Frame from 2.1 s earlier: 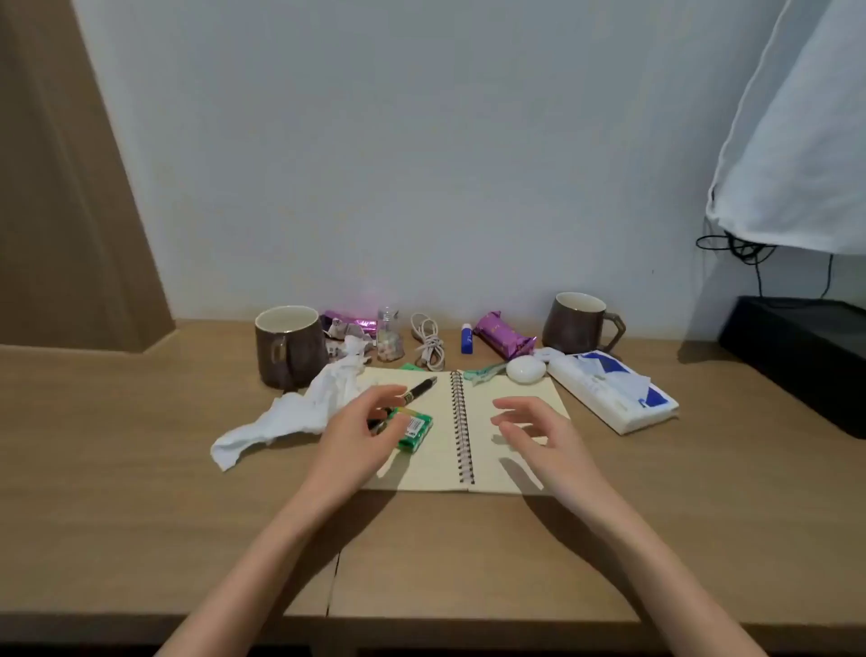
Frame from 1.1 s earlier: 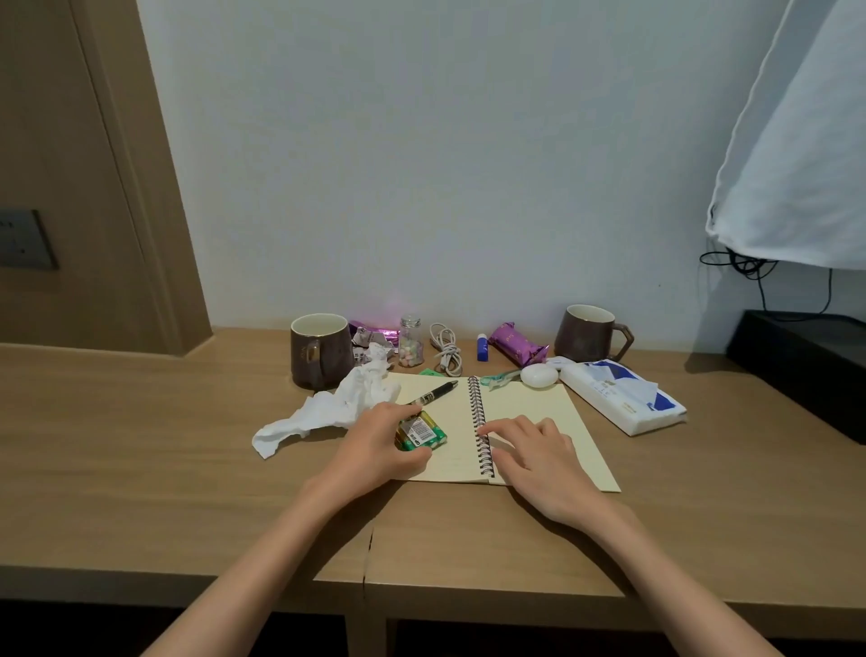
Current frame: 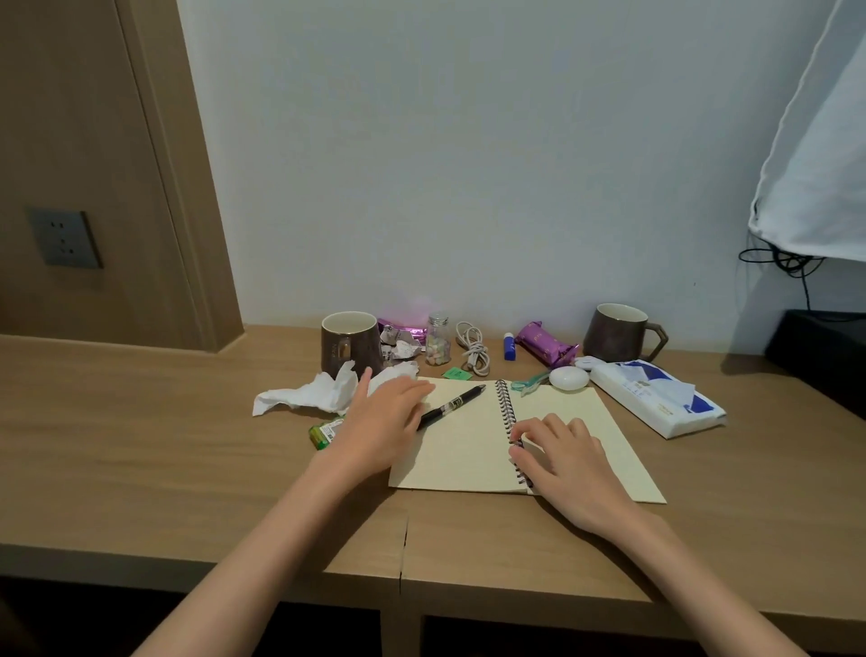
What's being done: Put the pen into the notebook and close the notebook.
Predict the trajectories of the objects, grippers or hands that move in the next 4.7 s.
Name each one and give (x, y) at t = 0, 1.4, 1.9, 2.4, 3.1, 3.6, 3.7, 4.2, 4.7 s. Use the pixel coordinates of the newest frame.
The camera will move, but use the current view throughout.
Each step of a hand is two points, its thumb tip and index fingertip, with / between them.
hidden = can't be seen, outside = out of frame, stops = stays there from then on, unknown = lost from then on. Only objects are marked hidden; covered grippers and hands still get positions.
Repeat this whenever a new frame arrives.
black pen: (452, 405) (462, 402) (457, 407) (451, 413) (510, 401) (607, 350) (630, 362) (621, 369) (626, 375)
spiral notebook with brown cover: (513, 433) (506, 437) (507, 452) stops
crumpled white tissue: (394, 374) (340, 395) stops
left hand: (419, 399)/(435, 379) (493, 416)/(485, 389) (488, 413)/(482, 377) (446, 415)/(438, 413) (506, 400)/(502, 398) (521, 353)/(524, 379) (533, 393)/(531, 403) (566, 434)/(552, 411) (559, 421)/(558, 401)
right hand: (512, 441)/(507, 433) (520, 399)/(504, 382) (528, 381)/(513, 368) (550, 431)/(531, 408) (548, 431)/(541, 390) (621, 377)/(616, 366) (629, 370)/(625, 363) (622, 372)/(613, 364) (623, 377)/(618, 371)

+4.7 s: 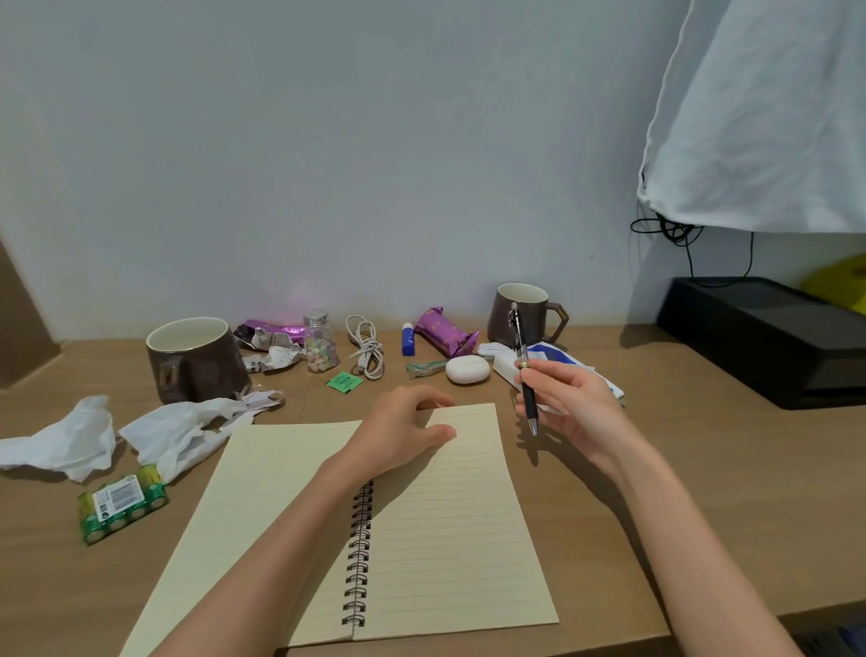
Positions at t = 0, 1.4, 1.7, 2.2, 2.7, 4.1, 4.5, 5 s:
black pen: (524, 368) (453, 406) (462, 419) (478, 408) (461, 404) (457, 449) (457, 449) (450, 451)
spiral notebook with brown cover: (361, 522) (343, 523) (342, 523) (343, 524) (335, 530) (341, 527) (348, 524) (357, 526)
left hand: (456, 428)/(456, 403) (439, 399)/(448, 402) (438, 401)/(448, 403) (446, 406)/(452, 403) (455, 400)/(457, 411) (470, 411)/(469, 390) (471, 417)/(449, 406) (463, 423)/(445, 393)
right hand: (519, 374)/(515, 364) (458, 423)/(455, 401) (460, 422)/(460, 408) (478, 413)/(478, 397) (465, 413)/(463, 397) stops

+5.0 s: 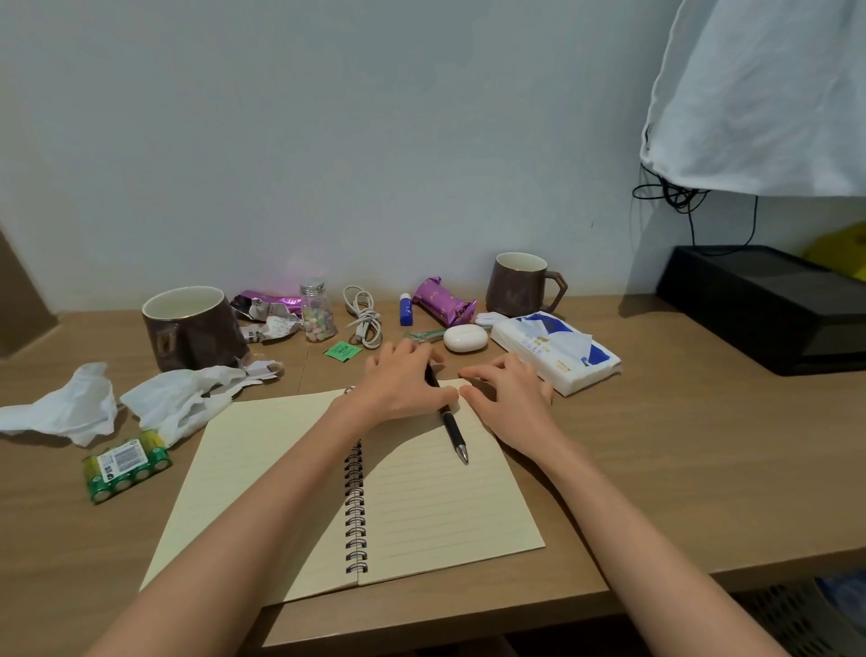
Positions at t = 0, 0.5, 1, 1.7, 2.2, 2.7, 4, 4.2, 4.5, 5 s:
black pen: (448, 417) (437, 422) (425, 388) (404, 400) (371, 431) (385, 443) stops
spiral notebook with brown cover: (355, 481) (349, 483) (352, 489) (358, 489) (364, 491) (372, 486) (367, 526) (372, 523) (371, 531) (393, 469)
left hand: (461, 389)/(443, 361) (453, 410)/(439, 366) (430, 360)/(427, 348) (399, 358)/(420, 333) (376, 390)/(403, 376) (333, 413)/(351, 377) (187, 533)/(157, 451) (193, 475)/(244, 463) (284, 473)/(328, 362) (479, 484)/(472, 424)
right hand: (462, 381)/(458, 366) (455, 391)/(463, 369) (439, 340)/(443, 317) (444, 335)/(450, 319) (457, 343)/(461, 330) (481, 381)/(483, 368) (446, 453)/(442, 415) (456, 450)/(444, 416) (478, 430)/(452, 401) (524, 407)/(511, 380)

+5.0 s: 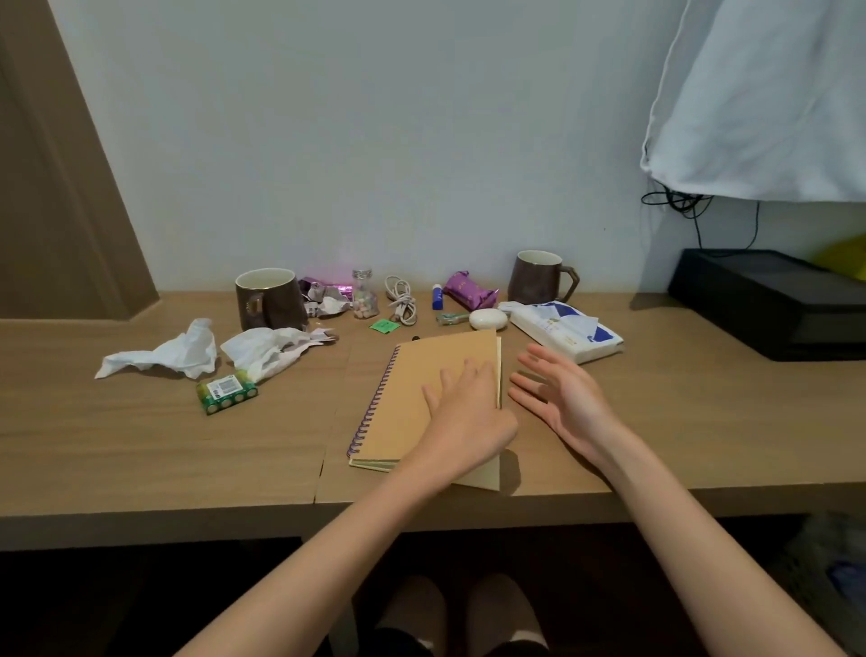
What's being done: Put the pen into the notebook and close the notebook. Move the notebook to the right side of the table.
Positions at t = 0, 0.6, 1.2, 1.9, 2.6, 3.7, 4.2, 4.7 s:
black pen: (415, 339) (415, 339) (415, 317) (446, 224) (527, 208) (636, 312) (640, 304) (623, 288)
spiral notebook with brown cover: (426, 404) (439, 417) (442, 406) (496, 324) (581, 327) (689, 374) (707, 357) (685, 329)
left hand: (493, 415)/(490, 375) (445, 390)/(444, 362) (434, 348)/(398, 320) (467, 225)/(470, 206) (551, 280)/(541, 245) (613, 345)/(617, 325) (606, 345)/(616, 319) (605, 345)/(610, 319)
right hand: (534, 364)/(524, 346) (483, 370)/(474, 346) (466, 395)/(477, 356) (528, 291)/(548, 266) (626, 271)/(636, 250) (713, 343)/(724, 334) (661, 390)/(663, 356) (653, 351)/(653, 330)

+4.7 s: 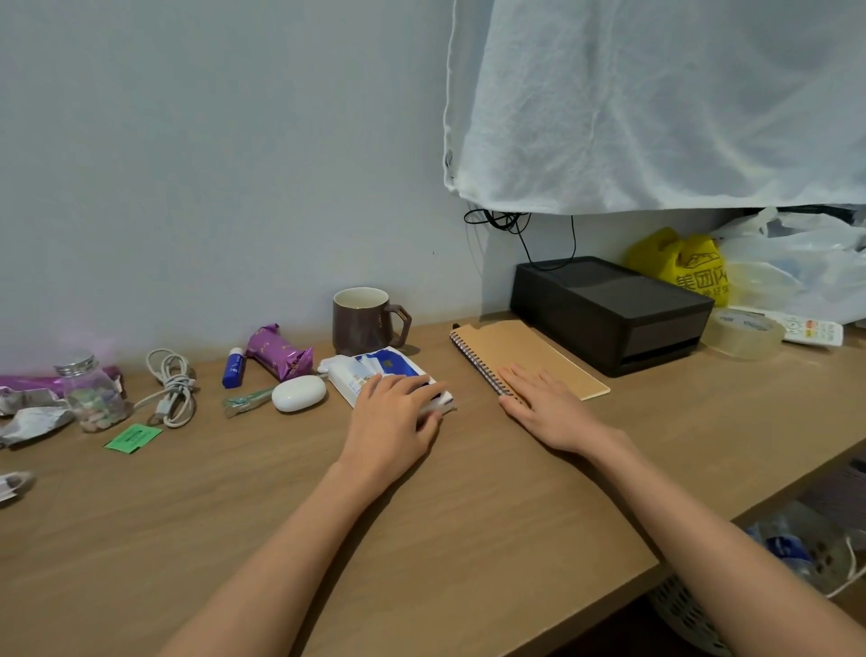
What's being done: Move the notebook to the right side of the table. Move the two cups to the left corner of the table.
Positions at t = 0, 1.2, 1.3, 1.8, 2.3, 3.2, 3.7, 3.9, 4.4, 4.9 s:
left hand: (442, 406)/(446, 370) (291, 397)/(308, 367) (207, 415)/(224, 382) outside outside outside outside outside outside outside
right hand: (498, 396)/(497, 366) (424, 356)/(406, 332) (376, 364)/(354, 342) (4, 431)/outside outside outside outside outside outside outside

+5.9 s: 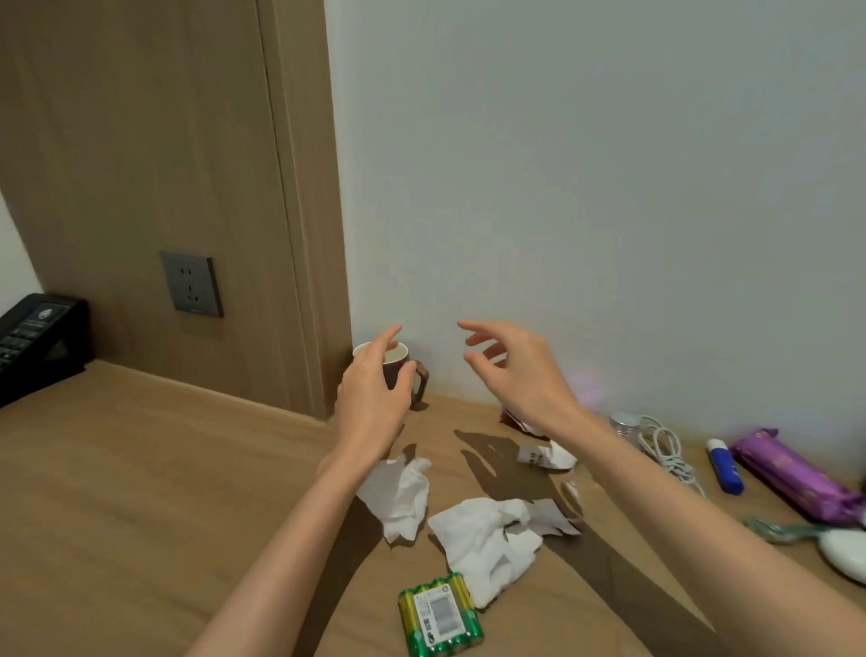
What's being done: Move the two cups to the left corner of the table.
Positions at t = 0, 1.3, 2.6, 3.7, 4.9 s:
dark brown mug: hidden outside (453, 397) (336, 411) (339, 415)
long crumpled white tissue: (398, 496) (398, 496) (398, 496) (398, 496) (439, 477)
left hand: (414, 358)/(401, 321) outside (446, 417)/(412, 354) (334, 426)/(314, 383) (349, 426)/(313, 388)
right hand: (469, 346)/(460, 317) outside (496, 376)/(483, 394) (374, 394)/(378, 414) (463, 481)/(459, 471)

